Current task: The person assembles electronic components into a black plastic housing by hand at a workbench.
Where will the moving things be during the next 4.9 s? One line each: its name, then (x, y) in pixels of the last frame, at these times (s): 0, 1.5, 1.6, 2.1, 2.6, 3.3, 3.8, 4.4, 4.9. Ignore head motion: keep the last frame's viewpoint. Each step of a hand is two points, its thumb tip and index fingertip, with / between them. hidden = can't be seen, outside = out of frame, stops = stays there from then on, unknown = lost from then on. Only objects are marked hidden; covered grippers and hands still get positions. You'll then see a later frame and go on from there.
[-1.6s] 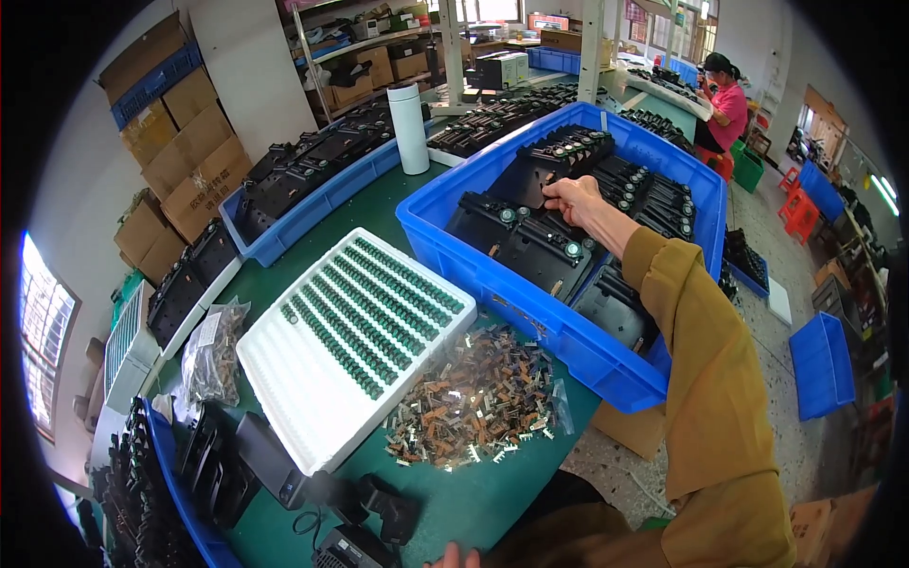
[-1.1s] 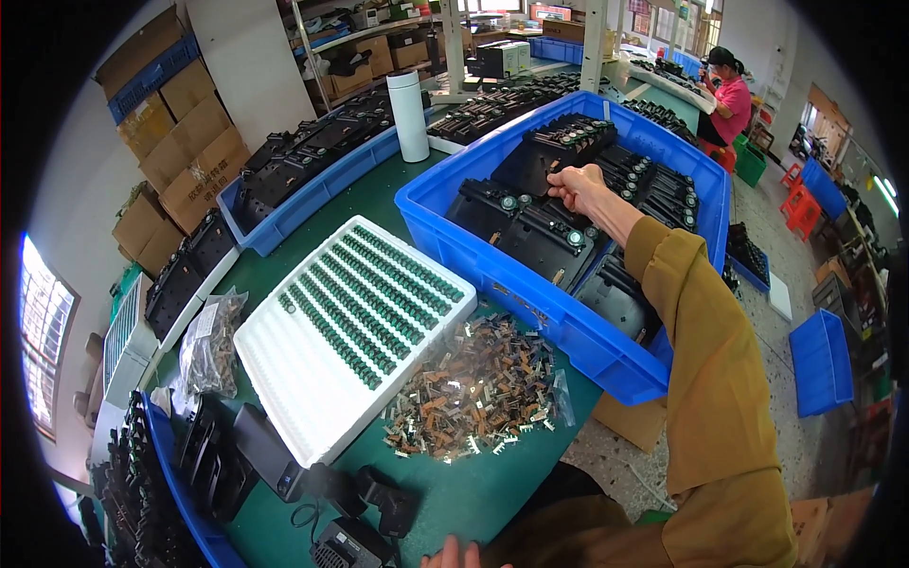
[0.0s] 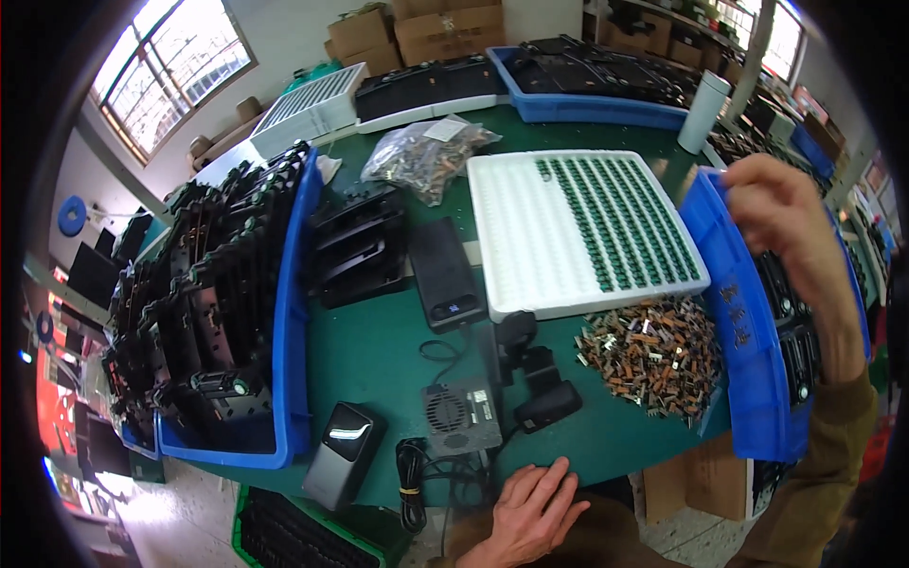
black plastic housing plate: (355, 207) (371, 202) (371, 199) (373, 200) (376, 199) (383, 193) (452, 105) (639, 468) (591, 457)
left hand: (583, 504)/(575, 479) (592, 501)/(600, 471) (591, 500)/(598, 471) (595, 506)/(601, 471) (600, 514)/(602, 477) (595, 505)/(601, 470) (593, 479)/(587, 462) (558, 484)/(563, 465) (582, 495)/(589, 468)
right hand: (742, 195)/(730, 185) (401, 205)/(392, 191) (401, 202)/(394, 192) (395, 188)/(409, 172) (394, 189)/(411, 172) (407, 179)/(416, 174) (503, 123)/(525, 121) (629, 534)/(635, 492) (575, 522)/(576, 487)

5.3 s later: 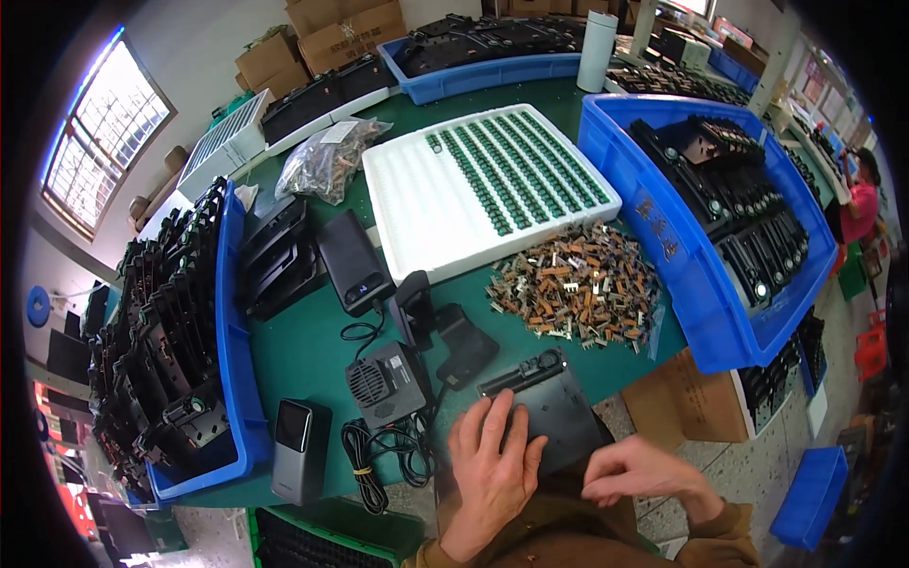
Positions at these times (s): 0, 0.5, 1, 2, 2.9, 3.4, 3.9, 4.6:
small round green component: hidden (445, 146) (442, 151) (545, 344) (553, 354) (541, 405) (542, 404) (557, 350)
left hand: (532, 441)/(521, 411) (554, 442)/(533, 412) (553, 446)/(531, 419) (544, 435)/(518, 404) (540, 436)/(514, 405) (540, 437)/(520, 392) (541, 436)/(522, 399) (534, 436)/(514, 421)
right hand: (582, 490)/(584, 492) (453, 146)/(446, 141) (449, 150)/(445, 150) (547, 345)/(535, 327) (559, 365)/(553, 345) (548, 407)/(537, 394) (552, 410)/(538, 383) (562, 366)/(554, 345)

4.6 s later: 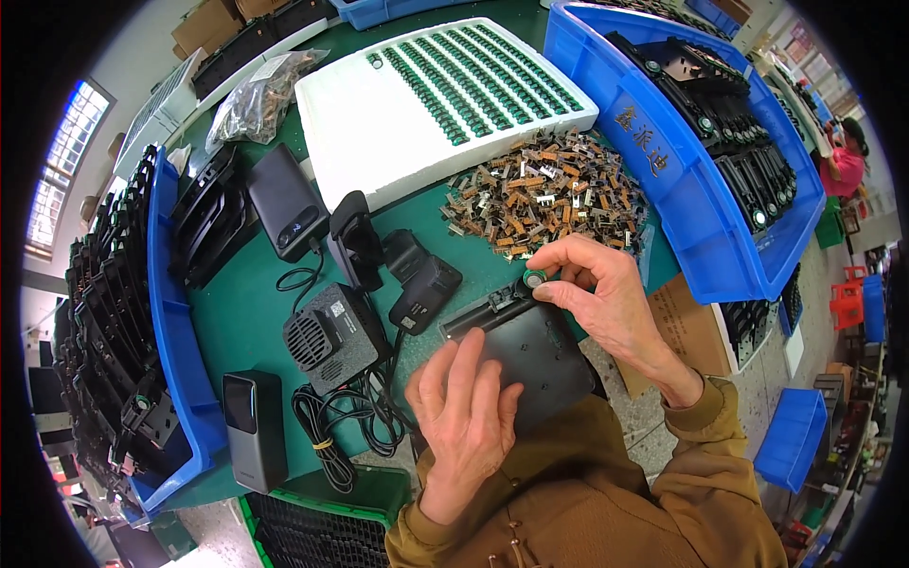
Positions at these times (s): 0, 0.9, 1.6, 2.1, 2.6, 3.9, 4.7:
small round green component: (534, 278) (528, 287) (525, 289) stops
right hand: (540, 297)/(530, 272) (542, 298)/(531, 279) (539, 294)/(527, 277) (538, 296)/(527, 281) (548, 292)/(534, 275) (578, 294)/(576, 282) (578, 289)/(564, 276)

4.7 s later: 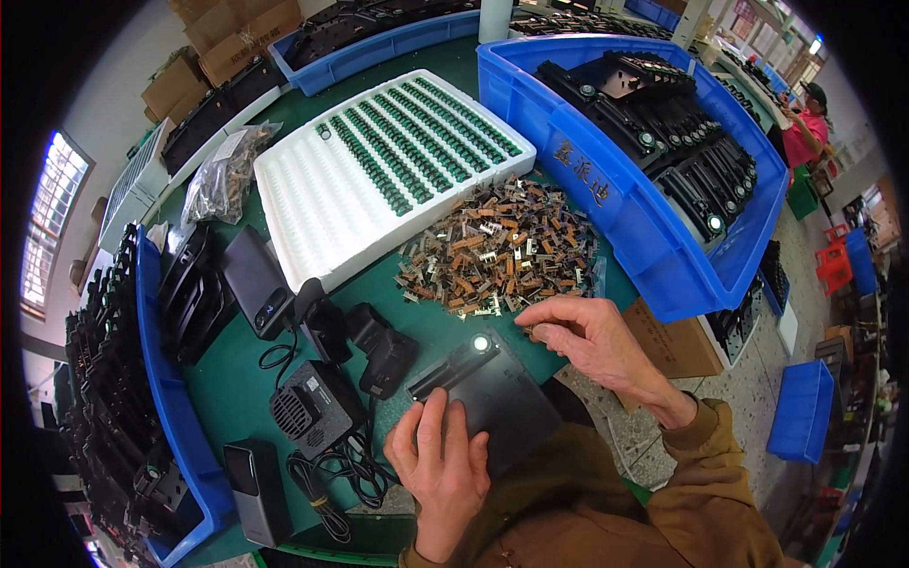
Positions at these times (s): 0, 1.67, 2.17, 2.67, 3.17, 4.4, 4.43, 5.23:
black plastic housing plate: (486, 399) hidden (499, 398) (498, 396) (500, 396) (498, 389) (495, 392) (651, 72)
small round green component: (481, 344) hidden (505, 331) (511, 326) (508, 327) hidden hidden hidden
small copper and metal clip: (528, 331) (526, 383) (531, 380) (534, 380) (531, 378) (539, 366) (534, 367) (682, 86)
right hand: (539, 332)/(523, 321) (533, 387)/(515, 381) (533, 387)/(518, 378) (538, 389)/(527, 379) (538, 390)/(528, 376) (528, 342)/(493, 317) (528, 344)/(493, 317) (694, 73)/(699, 65)

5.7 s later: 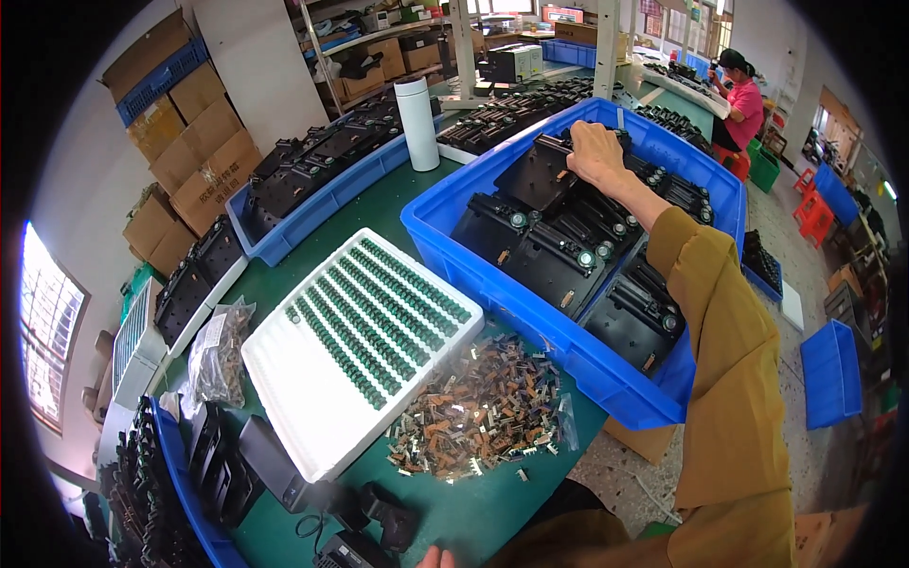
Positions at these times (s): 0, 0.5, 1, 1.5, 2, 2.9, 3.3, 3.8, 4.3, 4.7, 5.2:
black plastic housing plate: (202, 442) (202, 442) (202, 442) (202, 442) (201, 431) (206, 433) (202, 435) (162, 389) (507, 528) (498, 534) (496, 536)
right hand: (573, 155)/(577, 145) (573, 168)/(577, 158) (575, 133)/(575, 123) outside/(406, 551) (215, 416)/(206, 398) (220, 423)/(213, 413) (205, 417)/(208, 414) (180, 355)/(189, 355) (550, 510)/(540, 513) (544, 514)/(547, 519) (557, 495)/(562, 493)

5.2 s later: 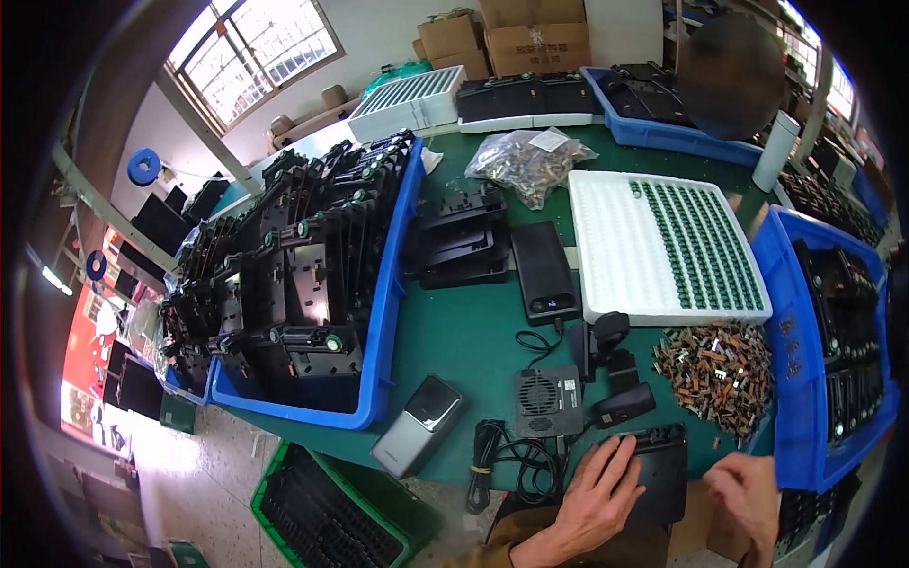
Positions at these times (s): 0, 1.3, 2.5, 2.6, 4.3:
black plastic housing plate: (646, 476) (649, 454) (641, 469) (643, 466) hidden
small round green component: (638, 196) (643, 195) (662, 186) (665, 190) (665, 434)
right hand: (712, 478)/(711, 482) (648, 194)/(642, 192) (677, 185)/(668, 176) (673, 190)/(663, 179) (664, 446)/(676, 431)

